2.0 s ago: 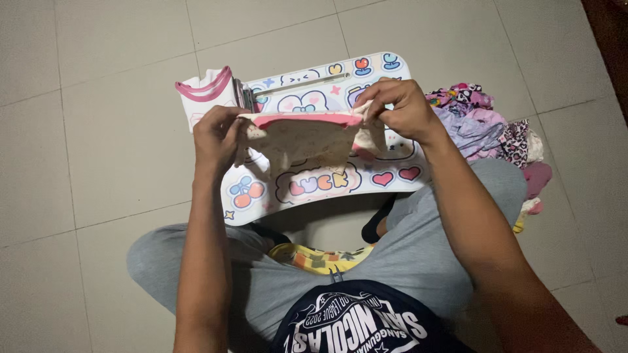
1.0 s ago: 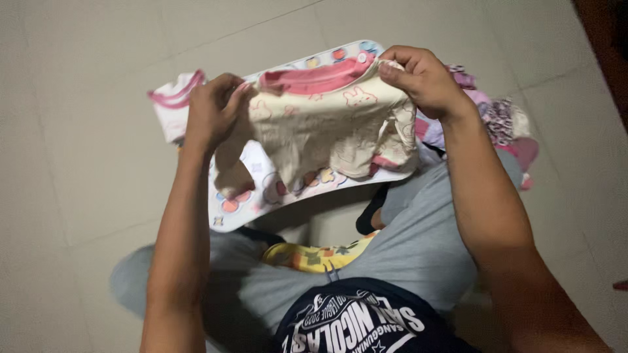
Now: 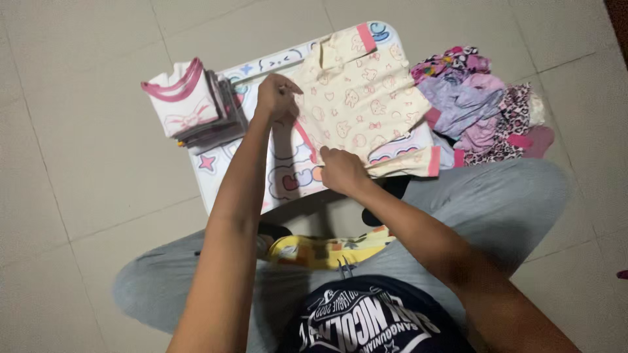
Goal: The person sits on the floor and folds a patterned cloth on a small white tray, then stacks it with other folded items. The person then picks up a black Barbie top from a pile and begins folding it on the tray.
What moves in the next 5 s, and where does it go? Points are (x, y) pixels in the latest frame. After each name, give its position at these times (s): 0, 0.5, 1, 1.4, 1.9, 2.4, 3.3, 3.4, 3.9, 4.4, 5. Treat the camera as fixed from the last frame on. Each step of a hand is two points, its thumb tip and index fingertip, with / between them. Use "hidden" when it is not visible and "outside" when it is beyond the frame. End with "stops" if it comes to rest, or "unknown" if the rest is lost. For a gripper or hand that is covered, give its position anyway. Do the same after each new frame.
cream bunny-print shirt with pink trim: (358, 103) (333, 103) (319, 97) (323, 105) (326, 105) (323, 108) (312, 116) (310, 112) (314, 110) (327, 112) (324, 119)
left hand: (291, 94)/(297, 89) (279, 87)/(273, 75) (329, 144)/(312, 112) (331, 149)/(314, 116) (347, 143)/(331, 110) (347, 145)/(331, 112) (373, 141)/(365, 114) (379, 143)/(370, 115) (368, 140)/(363, 122) (315, 107)/(306, 80) (317, 139)/(304, 118)
right hand: (326, 168)/(328, 158) (292, 179)/(291, 171) (326, 131)/(328, 102) (367, 120)/(398, 102) (359, 139)/(383, 114) (385, 144)/(394, 136) (334, 99)/(342, 79) (326, 94)/(339, 68) (333, 78)/(339, 50) (347, 79)/(355, 57) (364, 133)/(390, 112)

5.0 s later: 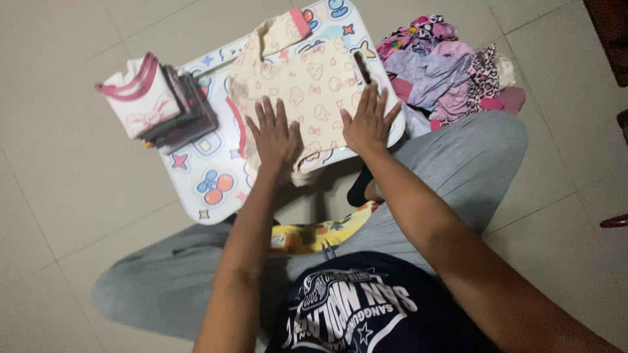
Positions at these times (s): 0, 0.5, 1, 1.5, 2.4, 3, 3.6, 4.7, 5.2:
cream bunny-print shirt with pink trim: (299, 98) (315, 99) (307, 100) (306, 108) (300, 105) (306, 102) (306, 101) (303, 98) (305, 96)
left hand: (295, 121)/(278, 98) (262, 154)/(269, 142) (285, 176)/(282, 150) (295, 141)/(294, 144) (269, 142)/(276, 137) (267, 103)/(270, 100) (274, 83)/(280, 75) (266, 154)/(257, 160) (306, 136)/(307, 133)
right hand: (344, 110)/(370, 84) (307, 182)/(309, 167) (335, 190)/(324, 175) (283, 89)/(271, 80) (370, 125)/(369, 117) (363, 105)/(367, 88) (361, 108)/(367, 88) (362, 100)/(369, 80) (327, 122)/(325, 114)

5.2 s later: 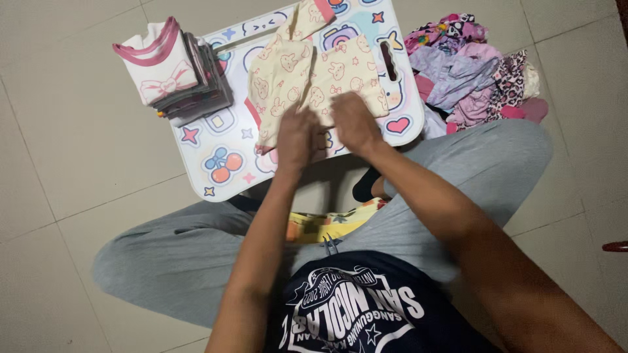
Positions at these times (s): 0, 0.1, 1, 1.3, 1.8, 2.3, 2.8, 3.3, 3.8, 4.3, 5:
left hand: (312, 127)/(313, 124) (325, 123)/(325, 105) (341, 116)/(344, 96) (347, 106)/(339, 101) (314, 110)/(305, 95) (274, 134)/(264, 138) (265, 136)/(273, 146) (261, 147)/(247, 151) (318, 132)/(320, 115) (324, 108)/(316, 104) (344, 115)/(340, 88)
right hand: (334, 115)/(332, 107) (330, 132)/(326, 118) (376, 97)/(382, 92) (376, 99)/(383, 96) (368, 92)/(376, 81) (272, 131)/(264, 98) (267, 133)/(261, 99) (261, 140)/(257, 104) (338, 102)/(346, 72) (362, 98)/(368, 80) (347, 111)/(352, 83)

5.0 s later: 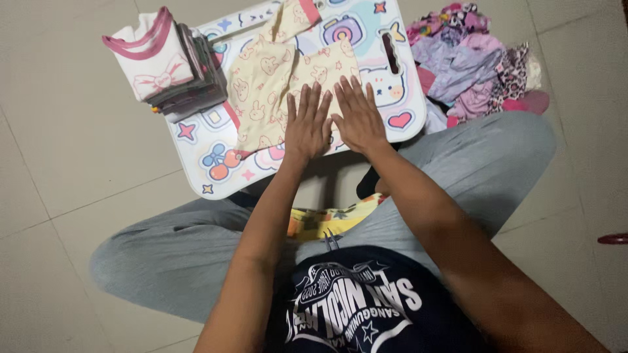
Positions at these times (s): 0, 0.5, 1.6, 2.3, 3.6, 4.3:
cream bunny-print shirt with pink trim: (294, 90) (293, 89) (284, 96) (283, 106) (289, 97) (290, 95)
left hand: (330, 121)/(326, 92) (274, 122)/(249, 100) (242, 139)/(228, 122) (264, 130)/(258, 116) (263, 146)/(268, 137) (273, 137)/(273, 123)
right hand: (333, 116)/(338, 87) (316, 122)/(324, 88) (314, 102)/(311, 76) (250, 79)/(252, 74) (358, 125)/(356, 122) (332, 123)/(331, 117)

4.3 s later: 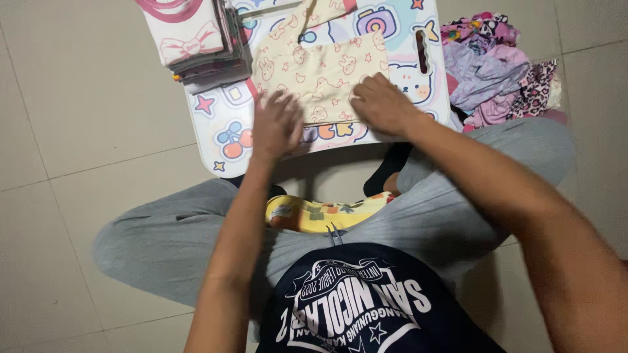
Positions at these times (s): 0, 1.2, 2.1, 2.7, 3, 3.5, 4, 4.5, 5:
cream bunny-print shirt with pink trim: (319, 78) (317, 81) (316, 81) (316, 80) (320, 80) (324, 85) (326, 89) (325, 87) (321, 89)
left hand: (297, 120)/(298, 107) (289, 120)/(280, 89) (301, 101)/(299, 89) (305, 118)/(310, 109) (305, 109)/(307, 90) (309, 114)/(307, 85) (304, 122)/(302, 84) (275, 136)/(281, 102) (262, 125)/(262, 116)
right hand: (359, 111)/(358, 106) (354, 105)/(362, 70) (366, 100)/(373, 82) (372, 101)/(366, 86) (369, 108)/(369, 96) (373, 137)/(383, 137) (377, 136)/(382, 146) (384, 138)/(394, 141) (342, 113)/(346, 106)

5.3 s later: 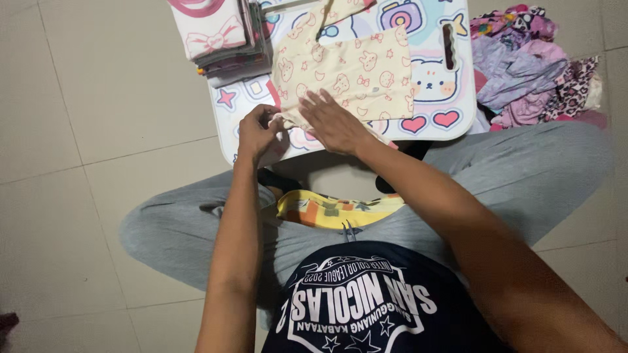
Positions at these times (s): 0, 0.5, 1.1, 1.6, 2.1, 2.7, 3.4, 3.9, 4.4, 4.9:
cream bunny-print shirt with pink trim: (343, 80) (344, 82) (335, 87) (337, 85) (333, 90) (330, 85) (336, 78) (334, 80) (341, 92) (346, 97)
left hand: (278, 120)/(276, 112) (277, 116)/(272, 114) (316, 113)/(317, 85) (315, 119)/(312, 90) (322, 92)/(312, 57) (270, 73)/(273, 57) (296, 58)/(288, 41) (276, 23)/(273, 11) (291, 93)/(286, 96) (294, 114)/(300, 95)
right hand: (311, 133)/(303, 108) (307, 139)/(297, 111) (331, 113)/(334, 81) (360, 101)/(366, 63) (349, 71)/(358, 36) outside (333, 1)/outside (390, 35)/(385, 23) (408, 68)/(402, 65) (400, 86)/(397, 82)

